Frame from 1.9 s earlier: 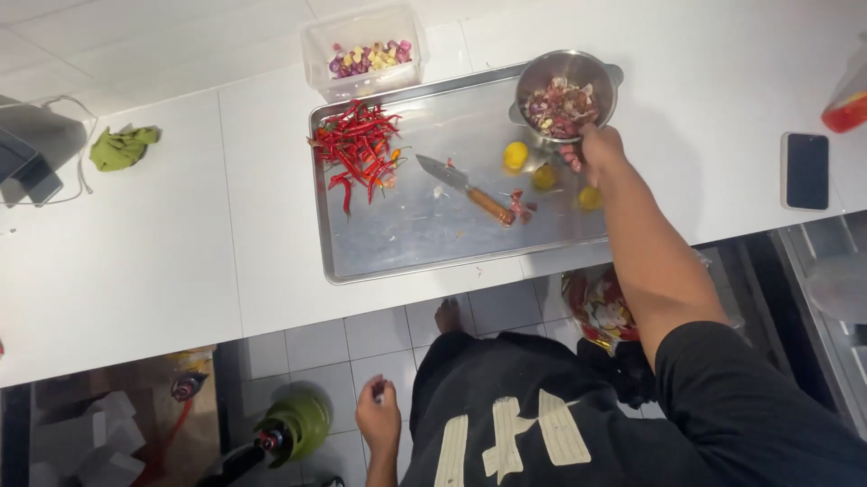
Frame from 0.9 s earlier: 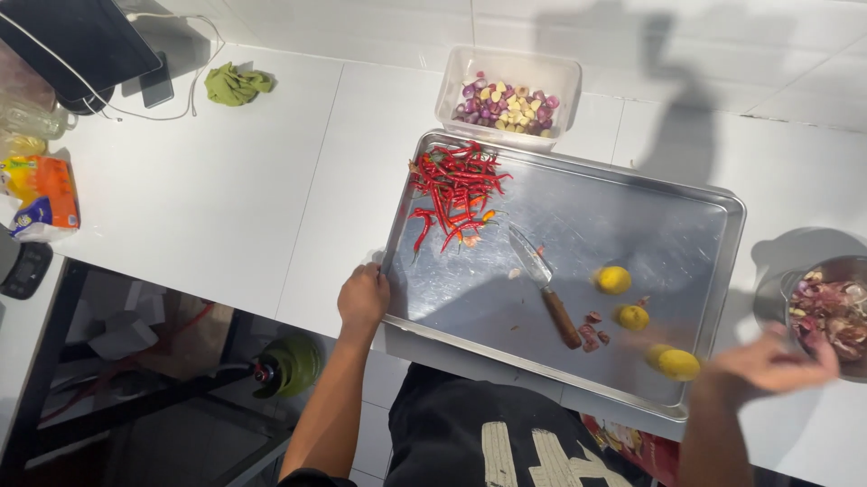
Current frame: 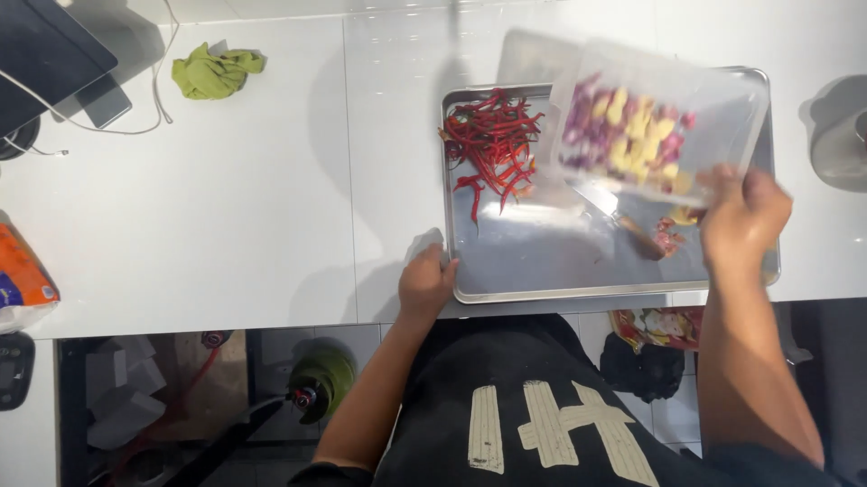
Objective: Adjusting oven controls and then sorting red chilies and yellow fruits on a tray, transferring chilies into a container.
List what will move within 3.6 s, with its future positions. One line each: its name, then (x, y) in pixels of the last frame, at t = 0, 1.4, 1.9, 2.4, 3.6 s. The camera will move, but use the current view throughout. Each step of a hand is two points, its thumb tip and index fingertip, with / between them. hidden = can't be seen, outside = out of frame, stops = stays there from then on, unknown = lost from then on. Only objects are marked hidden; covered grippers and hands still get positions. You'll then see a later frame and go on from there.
clear plastic container of shallots and garlic: (650, 124) (586, 253) stops
red chili: hidden (574, 237) (570, 260) (561, 268) (561, 268)
left hand: (454, 262)/(441, 255) (590, 248)/(586, 246) (557, 267)/(555, 265) (521, 219)/(518, 211) (564, 211)/(566, 208)
right hand: (727, 168)/(710, 177) (596, 263)/(594, 262) outside (651, 155)/(653, 166) (601, 214)/(602, 208)

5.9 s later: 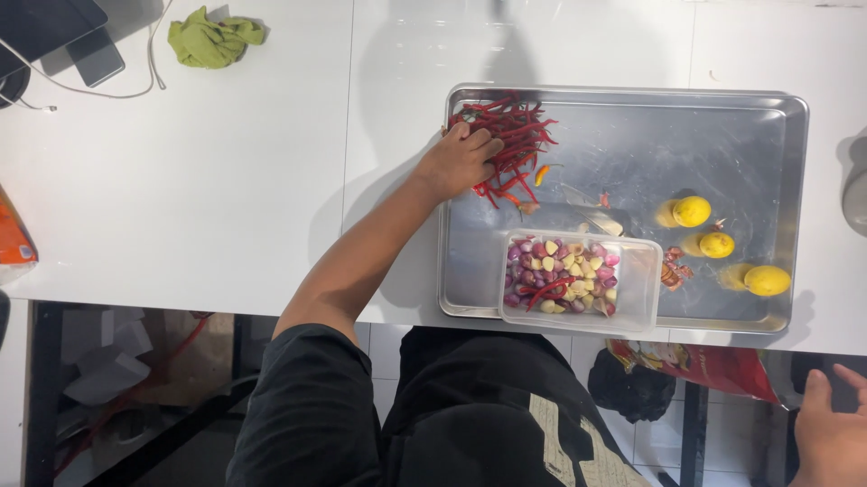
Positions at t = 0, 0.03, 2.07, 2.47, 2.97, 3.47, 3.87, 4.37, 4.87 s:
red chili: hidden hidden hidden hidden (599, 244) (546, 280) hidden hidden hidden
red chili: hidden hidden hidden hidden hidden hidden hidden (513, 232) (538, 271)
left hand: (475, 158)/(476, 170) (477, 158)/(477, 168) (498, 138)/(498, 130) (493, 133)/(496, 138) (617, 253)/(602, 251) (528, 284)/(521, 290) (450, 253)/(466, 237) (477, 229)/(488, 228) (520, 268)/(521, 273)

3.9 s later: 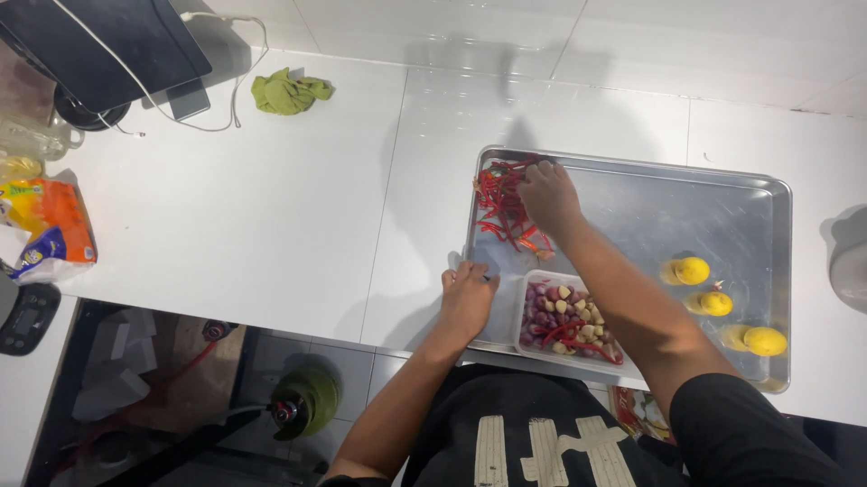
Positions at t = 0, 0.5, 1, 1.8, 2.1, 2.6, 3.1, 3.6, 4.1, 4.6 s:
red chili: hidden (544, 276) (565, 312) hidden hidden hidden hidden hidden hidden hidden
red chili: hidden hidden hidden hidden (558, 242) (553, 308) hidden hidden hidden hidden
red chili: hidden hidden hidden hidden hidden hidden hidden hidden (536, 226) (578, 271)
left hand: (481, 293)/(497, 279) (511, 271)/(521, 272) (550, 308)/(550, 313) (477, 283)/(484, 269) (528, 249)/(539, 233) (539, 297)/(536, 305) (486, 288)/(481, 299) (471, 309)/(475, 290) (528, 251)/(526, 218) (581, 282)/(577, 290)
right hand: (525, 199)/(527, 193) (558, 284)/(559, 281) (571, 310)/(577, 312) (530, 210)/(533, 207) (576, 241)/(572, 241) (562, 308)/(562, 303) (548, 289)/(557, 273) (492, 210)/(492, 211) (537, 217)/(537, 209) (587, 282)/(591, 285)

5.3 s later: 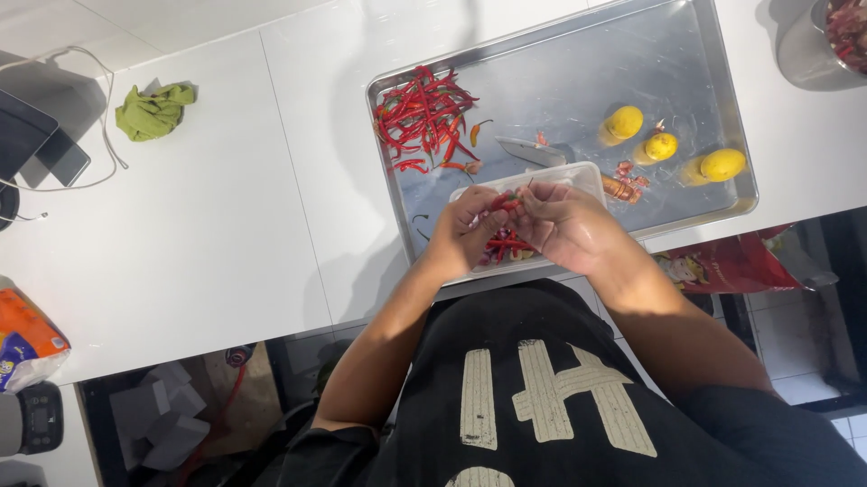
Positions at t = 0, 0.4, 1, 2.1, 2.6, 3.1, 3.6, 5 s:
red chili: (503, 202) (515, 215) (519, 215) (533, 223) hidden hidden hidden hidden
red chili: hidden hidden hidden hidden hidden (370, 130) (431, 215) hidden
left hand: (511, 207)/(512, 211) (512, 226)/(507, 221) (507, 228)/(504, 233) (515, 231)/(514, 236) (388, 169)/(397, 152) (384, 143)/(381, 137) (430, 215)/(435, 206) (411, 120)/(407, 116)
right hand: (517, 196)/(516, 197) (700, 110)/(707, 120) (801, 41)/(786, 21) (620, 153)/(625, 167) unknown

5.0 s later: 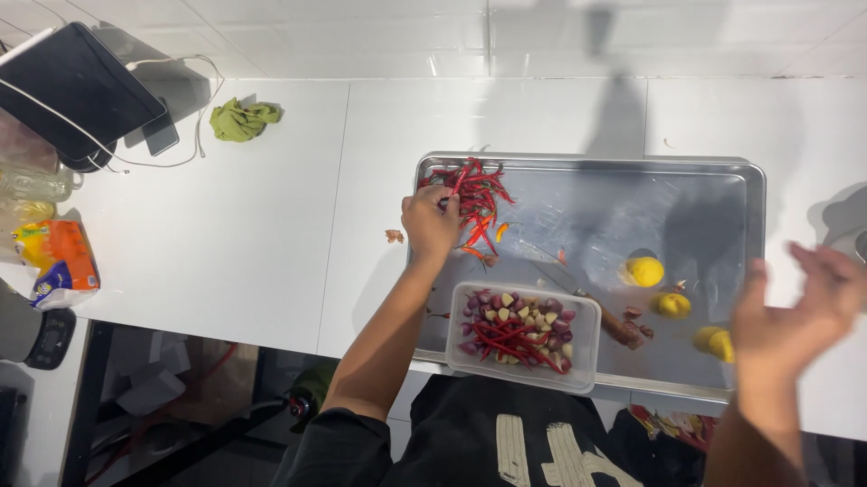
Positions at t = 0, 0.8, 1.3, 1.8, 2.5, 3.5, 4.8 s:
red chili: (458, 184) (519, 279) (442, 291) (442, 291) hidden hidden hidden
red chili: hidden hidden hidden hidden hidden (469, 275) (502, 308)
left hand: (454, 198)/(452, 194) (489, 288)/(492, 289) (432, 274)/(438, 263) (431, 288)/(432, 296) (477, 311)/(483, 292) (458, 284)/(454, 279) (488, 308)/(482, 311)
right hand: (722, 254)/(746, 241) (546, 279)/(549, 286) unknown

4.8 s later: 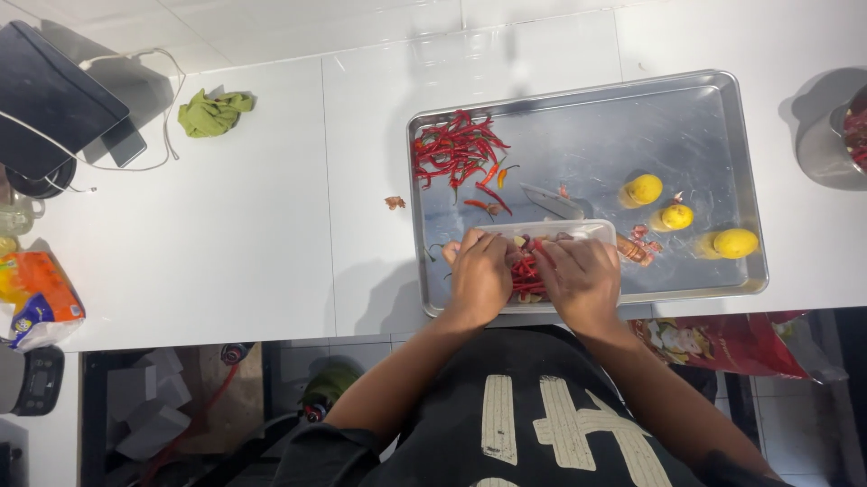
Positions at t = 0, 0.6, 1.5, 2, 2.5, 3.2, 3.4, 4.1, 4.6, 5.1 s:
clear plastic container of shallots and garlic: (542, 266) (542, 266) (542, 266) (542, 266) (542, 266) (542, 266) (542, 266) (542, 266) (524, 286) (535, 282)
red chili: hidden hidden hidden hidden hidden hidden hidden hidden (493, 172) (512, 225)
left hand: (514, 251)/(509, 255) (440, 264)/(447, 253) (550, 267)/(540, 269) (490, 213)/(503, 205) (465, 215)/(473, 219) (429, 234)/(446, 231) (428, 231)/(435, 237) (490, 298)/(488, 269) (453, 271)/(456, 261) (521, 233)/(518, 229)
right hand: (531, 254)/(540, 243) (492, 169)/(489, 174) (560, 244)/(564, 246) (862, 144)/(851, 135) (794, 182)/(806, 171) (669, 253)/(677, 236) (666, 268)/(677, 251) (487, 167)/(492, 166) (523, 184)/(532, 188) (530, 242)/(535, 230)

